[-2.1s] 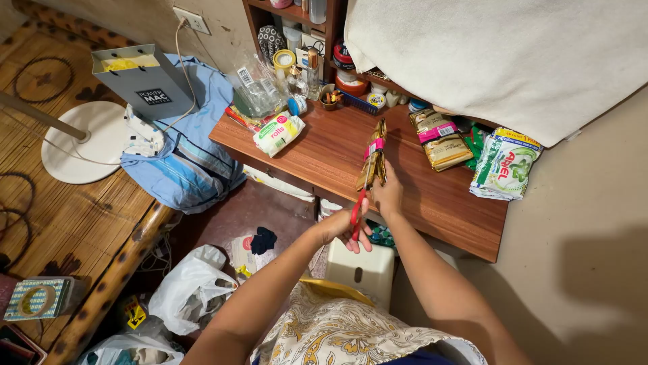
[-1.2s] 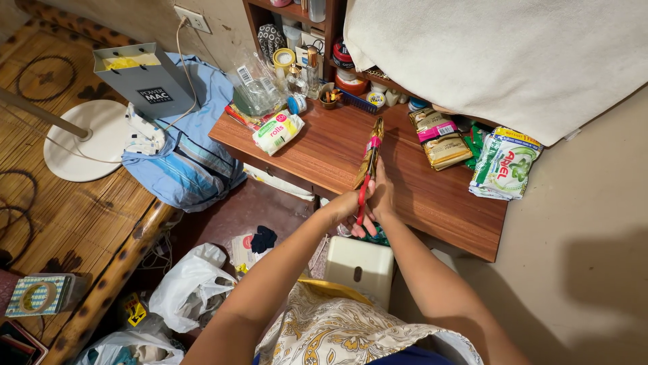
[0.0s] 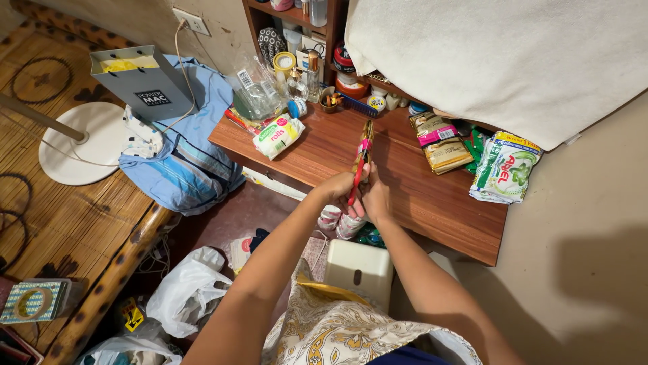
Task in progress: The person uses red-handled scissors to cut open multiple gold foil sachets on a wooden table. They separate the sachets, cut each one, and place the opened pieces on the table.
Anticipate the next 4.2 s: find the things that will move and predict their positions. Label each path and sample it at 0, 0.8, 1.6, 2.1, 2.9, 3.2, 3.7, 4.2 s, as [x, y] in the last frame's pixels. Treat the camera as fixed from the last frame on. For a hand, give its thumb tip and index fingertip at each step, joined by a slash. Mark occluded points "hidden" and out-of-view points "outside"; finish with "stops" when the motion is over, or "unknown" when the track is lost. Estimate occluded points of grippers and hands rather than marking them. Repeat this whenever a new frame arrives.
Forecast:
red-handled scissors: [359, 170] [344, 133] [375, 110] [354, 145] [376, 184] [373, 186] [373, 135] [371, 134]
strip of gold foil sachets: [363, 150] [372, 163] [373, 174] [382, 148] [381, 146] [380, 147] [385, 149] [368, 169]
left hand: [366, 164]/[363, 199] [341, 155]/[333, 147] [375, 144]/[365, 131] [362, 153]/[367, 185] [378, 192]/[378, 226] [379, 198]/[374, 232] [369, 161]/[361, 146] [362, 157]/[355, 141]
right hand: [365, 178]/[372, 160] [396, 178]/[398, 168] [352, 184]/[363, 165] [404, 149]/[386, 153] [405, 142]/[384, 144] [406, 143]/[384, 147] [402, 146]/[382, 149] [382, 159]/[386, 152]

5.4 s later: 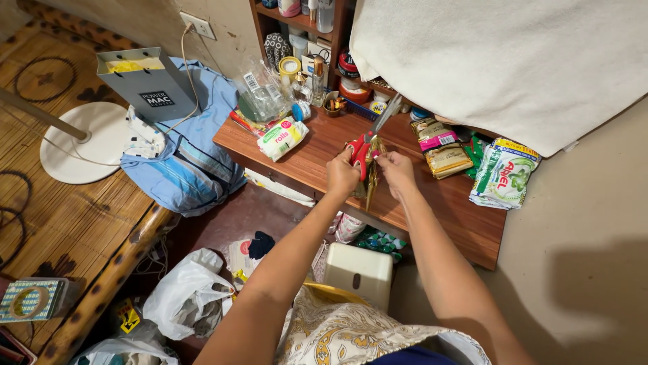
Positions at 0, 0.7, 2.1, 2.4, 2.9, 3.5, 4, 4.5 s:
red-handled scissors: [370, 137] [363, 130] [353, 149] [353, 149] [359, 184] [354, 163] [360, 168] [322, 169]
strip of gold foil sachets: [373, 167] [369, 165] [365, 171] [367, 175] [363, 176] [374, 171] [372, 170] [364, 172]
left hand: [360, 161]/[358, 149] [354, 155]/[355, 143] [347, 173]/[341, 163] [348, 172]/[341, 161] [363, 208]/[352, 203] [346, 185]/[341, 177] [355, 188]/[350, 183] [333, 181]/[330, 180]
right hand: [379, 157]/[377, 160] [389, 159]/[385, 155] [377, 170]/[371, 161] [376, 169]/[377, 166] [375, 187]/[387, 166] [395, 178]/[392, 174] [387, 181]/[392, 168] [384, 186]/[393, 170]

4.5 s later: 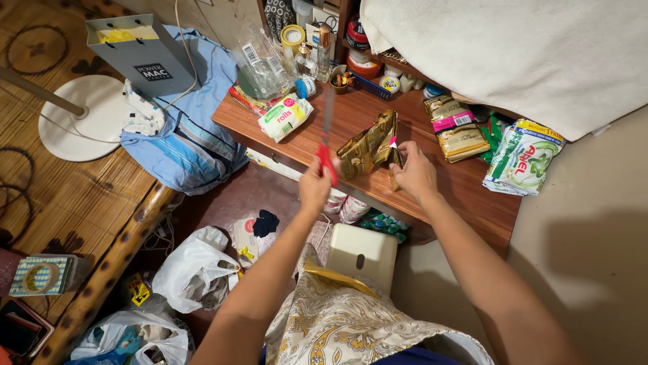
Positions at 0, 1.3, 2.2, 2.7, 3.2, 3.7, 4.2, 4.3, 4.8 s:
red-handled scissors: [325, 147] [385, 169] [368, 145] [370, 140] [340, 102] [371, 41] [420, 80] [426, 83] [328, 171]
strip of gold foil sachets: [371, 149] [371, 145] [378, 141] [386, 142] [386, 142] [372, 133] [373, 149] [369, 150] [364, 147]
left hand: [337, 161]/[334, 158] [393, 185]/[373, 212] [377, 159]/[367, 180] [362, 162]/[356, 148] [351, 137]/[346, 130] [372, 98]/[366, 85] [386, 125]/[389, 112] [388, 125]/[392, 114] [326, 195]/[306, 208]
right hand: [391, 165]/[402, 148] [391, 164]/[396, 163] [400, 162]/[405, 162] [405, 155]/[393, 134] [400, 121]/[403, 119] [433, 78]/[419, 91] [405, 124]/[400, 136] [396, 133]/[392, 142] [394, 123]/[385, 124]

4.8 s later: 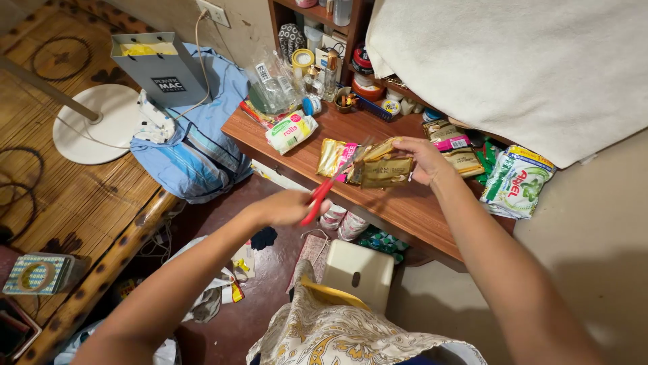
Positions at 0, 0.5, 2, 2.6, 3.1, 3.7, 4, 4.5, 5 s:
red-handled scissors: [331, 182] [323, 189] [334, 184] [339, 181] [339, 173] [344, 177] [347, 176] [352, 171] [357, 163]
left hand: [328, 205]/[308, 218] [319, 215]/[281, 225] [332, 205]/[294, 216] [337, 202]/[305, 215] [340, 192]/[308, 207] [345, 196]/[315, 209] [350, 194]/[321, 206] [355, 189]/[324, 200] [361, 176]/[336, 183]
right hand: [396, 143]/[388, 144] [386, 142]/[380, 143] [382, 146]/[375, 147] [383, 147]/[376, 147] [388, 157]/[382, 152] [390, 142]/[389, 144] [388, 143]/[387, 144] [388, 140]/[387, 141] [389, 135]/[390, 136]

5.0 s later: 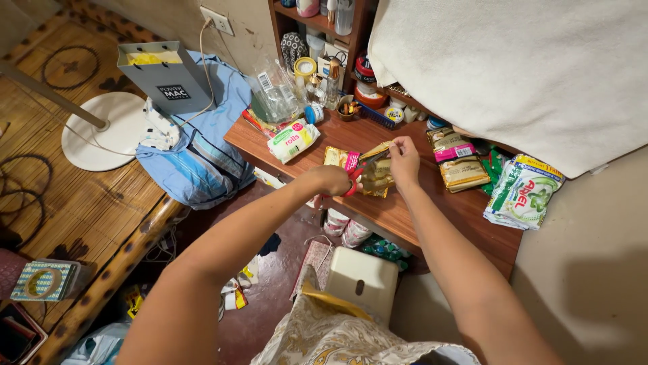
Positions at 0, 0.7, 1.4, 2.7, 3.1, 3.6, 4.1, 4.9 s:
red-handled scissors: [357, 172] [360, 156] [352, 152] [341, 160] [335, 165] [332, 168] stops
single gold foil sachet: hidden [390, 200] [404, 126] [381, 134] [376, 134] [374, 103] [370, 106] [373, 109]
left hand: [362, 186]/[337, 193] [365, 171]/[339, 190] [358, 163]/[348, 183] [346, 178]/[338, 194] [341, 183]/[332, 201] [338, 185]/[327, 203] [338, 183]/[330, 199] [336, 190]/[324, 186]
right hand: [390, 143]/[391, 144] [389, 194]/[384, 181] [417, 132]/[420, 132] [398, 138]/[402, 132] [388, 138]/[390, 137] [381, 112]/[382, 109] [391, 115]/[400, 110] [383, 180]/[393, 156]

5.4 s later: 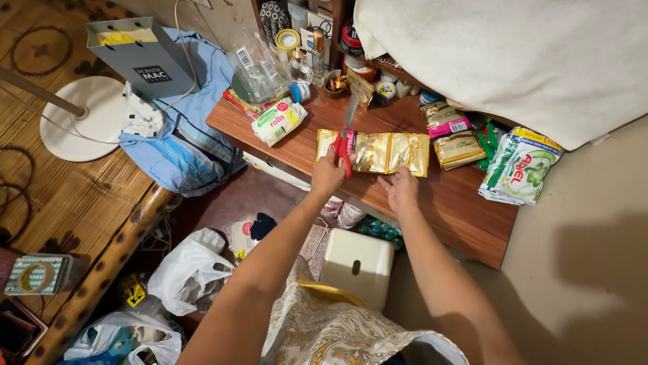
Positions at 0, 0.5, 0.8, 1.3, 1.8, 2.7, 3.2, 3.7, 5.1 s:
red-handled scissors: [343, 137] [366, 118] [326, 75] [318, 49] [341, 28] outside [343, 3] [320, 140] [310, 140]
strip of gold foil sachets: [373, 153] [390, 123] [378, 115] [373, 114] [386, 117] [368, 107] [383, 108] [399, 110] [398, 109]
left hand: [352, 155]/[338, 153] [362, 139]/[359, 123] [354, 99]/[353, 84] [351, 73]/[362, 71] [365, 68]/[373, 62] [351, 29]/[364, 31] [353, 44]/[361, 41] [309, 153]/[306, 152] [302, 146]/[294, 148]
right hand: [401, 165]/[397, 161] [390, 130]/[382, 128] [404, 124]/[404, 107] [391, 123]/[399, 117] [405, 104]/[419, 91] [402, 96]/[404, 91] [418, 49]/[415, 37] [461, 46]/[455, 47] [460, 49]/[450, 42]

